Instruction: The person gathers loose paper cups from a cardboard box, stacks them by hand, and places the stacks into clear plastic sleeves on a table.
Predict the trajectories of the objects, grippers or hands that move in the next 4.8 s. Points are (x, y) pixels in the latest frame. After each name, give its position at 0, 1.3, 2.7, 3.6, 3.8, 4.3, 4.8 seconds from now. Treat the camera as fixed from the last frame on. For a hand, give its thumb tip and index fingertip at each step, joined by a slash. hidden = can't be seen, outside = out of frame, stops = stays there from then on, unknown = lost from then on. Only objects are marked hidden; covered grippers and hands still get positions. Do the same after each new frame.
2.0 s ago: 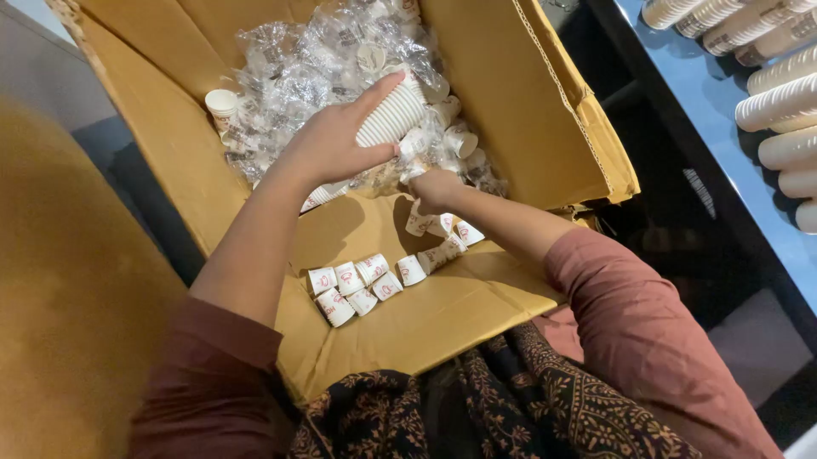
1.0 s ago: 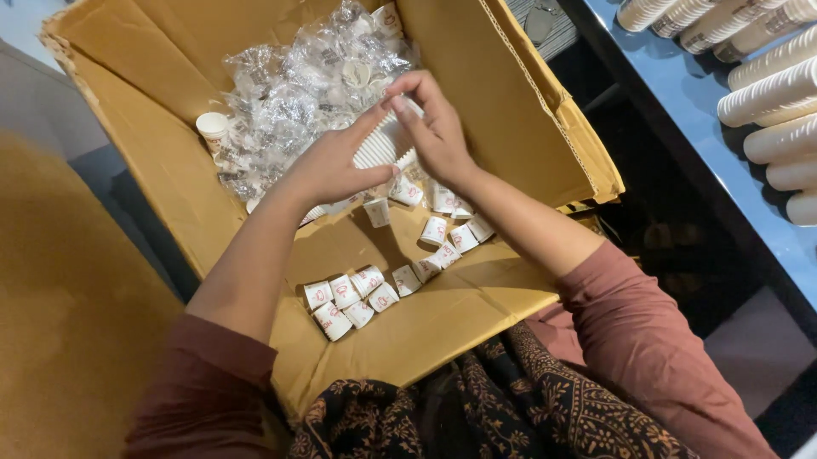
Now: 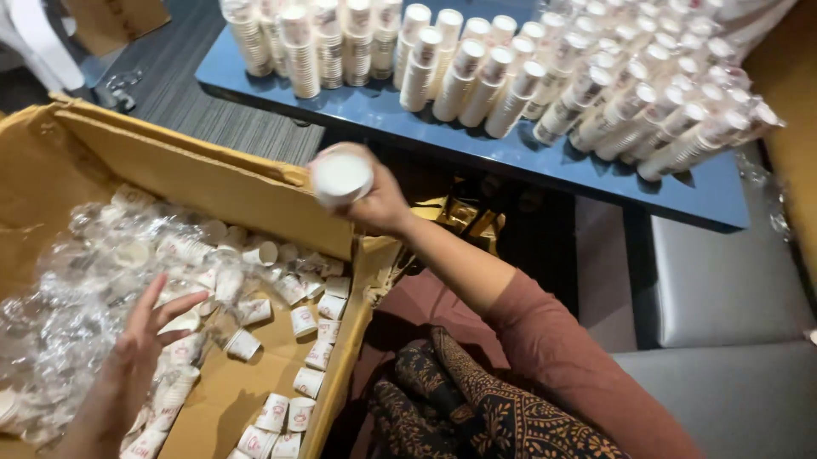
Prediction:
stack of white paper cups: (342, 177) (493, 129) stops
stack of white paper cups: hidden hidden (148, 311) (116, 306) (125, 305) (106, 313) (141, 309)
white paper cup with red print: hidden hidden hidden (279, 359) (194, 277) hidden hidden
left hand: (124, 334)/(171, 272) (169, 324)/(125, 276) (171, 309)/(147, 278) (147, 297)/(105, 292) (160, 305)/(100, 288) (137, 307)/(103, 295) (177, 312)/(139, 290)
right hand: (327, 213)/(320, 160) (472, 125)/(496, 105) (254, 332)/(241, 316) (273, 357)/(258, 367) (203, 287)/(201, 277) (216, 333)/(208, 314) (202, 269)/(201, 258)

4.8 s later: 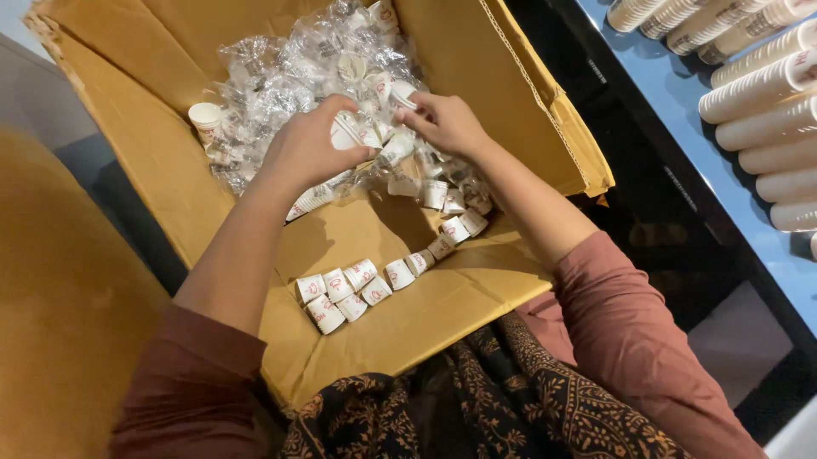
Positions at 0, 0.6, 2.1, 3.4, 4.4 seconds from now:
stack of white paper cups: (345, 131) (345, 139) (384, 237) (418, 252) (417, 251)
left hand: (369, 158)/(351, 112) (360, 167)/(347, 120) (417, 258)/(402, 188) (435, 268)/(430, 235) (431, 267)/(425, 230)
right hand: (398, 128)/(400, 116) (383, 177)/(397, 167) (465, 237)/(465, 220) (447, 221)/(427, 205) (459, 227)/(436, 198)

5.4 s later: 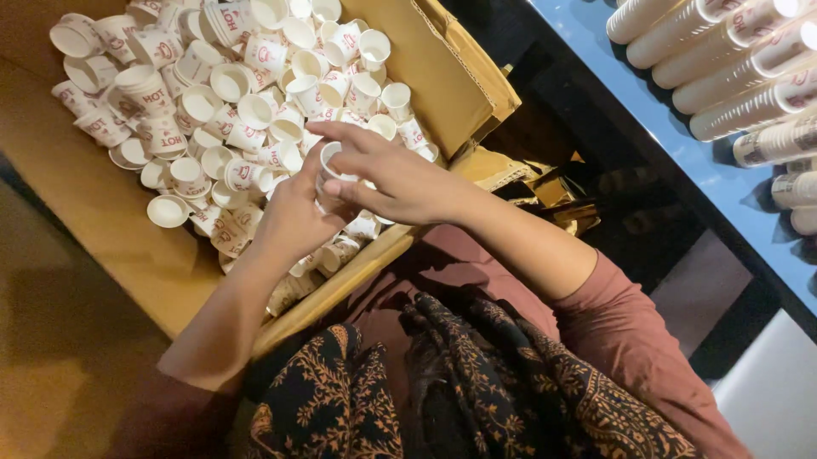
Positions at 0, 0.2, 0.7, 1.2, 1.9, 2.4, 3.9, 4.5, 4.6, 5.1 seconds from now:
stack of white paper cups: (334, 189) (324, 183) (313, 178) (307, 175) (293, 157) (279, 151) (270, 120) (255, 107) (227, 98) (261, 113)
white paper cup with red print: hidden hidden hidden hidden (342, 103) (293, 136) hidden hidden hidden hidden
white paper cup with red print: hidden hidden hidden hidden hidden hidden (340, 116) (282, 85) hidden hidden
left hand: (357, 206)/(331, 134) (353, 194)/(320, 119) (348, 180)/(313, 165) (341, 180)/(309, 154) (329, 165)/(288, 117) (314, 172)/(286, 111) (308, 126)/(276, 95) (292, 118)/(260, 75) (265, 95)/(226, 68) (300, 120)/(261, 57)
right hand: (335, 178)/(333, 180) (346, 164)/(354, 171) (334, 164)/(336, 168) (412, 206)/(395, 192) (352, 120)/(327, 81) (315, 139)/(271, 65) (346, 131)/(361, 125) (286, 61)/(286, 84) (282, 88)/(293, 111) (292, 52)/(286, 41)

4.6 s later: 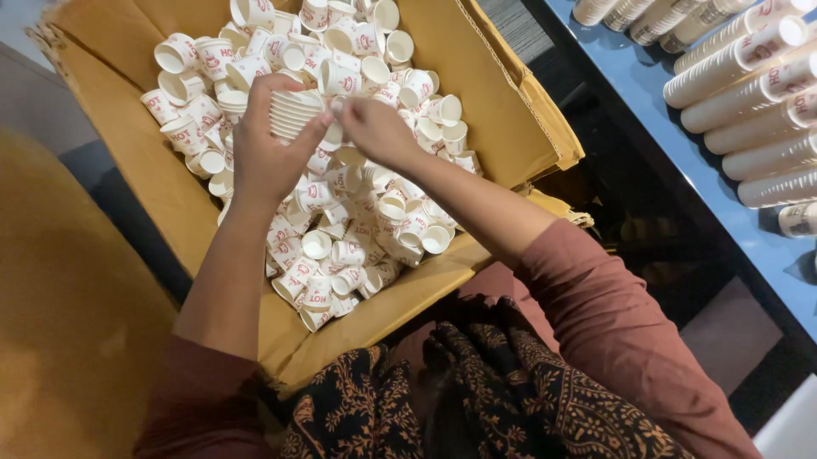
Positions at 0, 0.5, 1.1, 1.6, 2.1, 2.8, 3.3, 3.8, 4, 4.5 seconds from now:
stack of white paper cups: (295, 115) (320, 129) (298, 109) (342, 144) (333, 129) (320, 106) (342, 139) (337, 125) (338, 131) (345, 125)
left hand: (328, 115)/(297, 89) (355, 138)/(325, 80) (327, 103)/(305, 79) (370, 164)/(357, 110) (355, 132)/(343, 85) (349, 113)/(322, 76) (367, 157)/(356, 91) (361, 138)/(336, 81) (364, 150)/(344, 82) (366, 146)/(348, 87)
right hand: (336, 107)/(343, 129) (355, 78)/(350, 67) (351, 152)/(345, 150) (350, 138)/(350, 105) (404, 72)/(402, 65) (414, 214)/(405, 196) (355, 109)/(367, 131) (412, 52)/(415, 60) (353, 96)/(356, 120) (429, 91)/(432, 80)

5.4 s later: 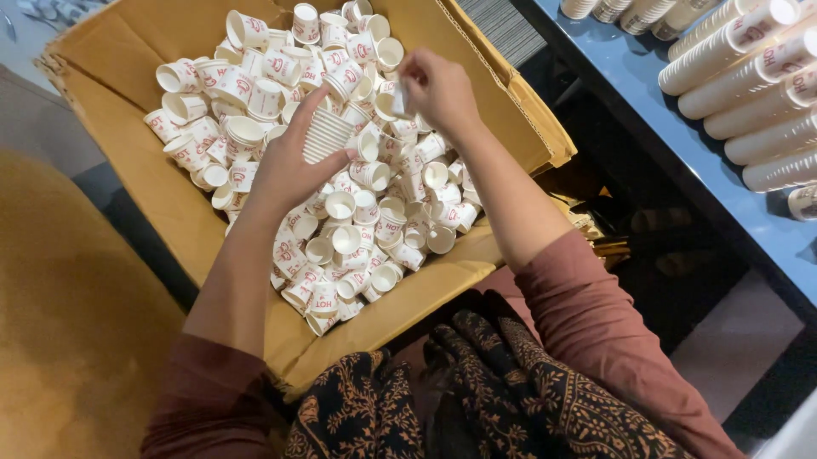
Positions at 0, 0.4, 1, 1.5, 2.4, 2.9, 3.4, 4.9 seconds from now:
white paper cup with red print: (403, 97) (333, 91) hidden hidden hidden hidden hidden hidden
left hand: (354, 155)/(323, 83) (347, 147)/(319, 81) (343, 143)/(306, 74) (352, 157)/(328, 90) (344, 149)/(310, 82) (342, 147)/(307, 77) (349, 156)/(319, 78) (351, 169)/(319, 74)
right hand: (405, 79)/(402, 70) (344, 94)/(333, 79) (386, 90)/(401, 95) (352, 75)/(363, 104) (368, 127)/(369, 116) (356, 148)/(354, 138) (365, 70)/(340, 54) (338, 79)/(326, 92)

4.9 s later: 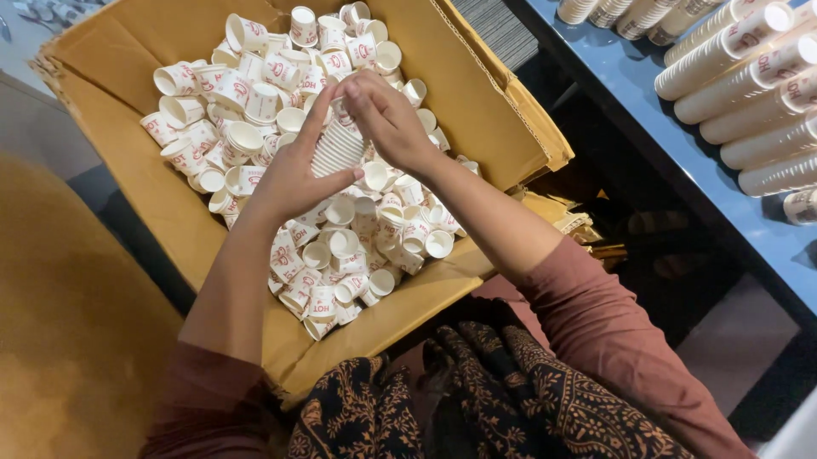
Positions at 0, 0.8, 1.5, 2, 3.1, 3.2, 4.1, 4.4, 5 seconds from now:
stack of white paper cups: (338, 144) (338, 141) (347, 141) (345, 148) (339, 141) (342, 139) (339, 140) (340, 138) (368, 218)
white paper cup with red print: hidden hidden hidden hidden hidden hidden (426, 141) (362, 93) hidden
left hand: (358, 176)/(329, 85) (359, 168)/(334, 102) (365, 168)/(344, 99) (362, 179)/(348, 102) (359, 175)/(335, 88) (355, 173)/(338, 90) (352, 172)/(333, 96) (350, 170)/(329, 93) (339, 161)/(381, 146)
right hand: (348, 90)/(335, 102) (401, 106)/(405, 82) (384, 152)/(383, 144) (405, 86)/(393, 83) (355, 103)/(334, 101) (373, 85)/(349, 94) (442, 153)/(443, 149) (376, 68)/(369, 84) (380, 265)/(342, 180)

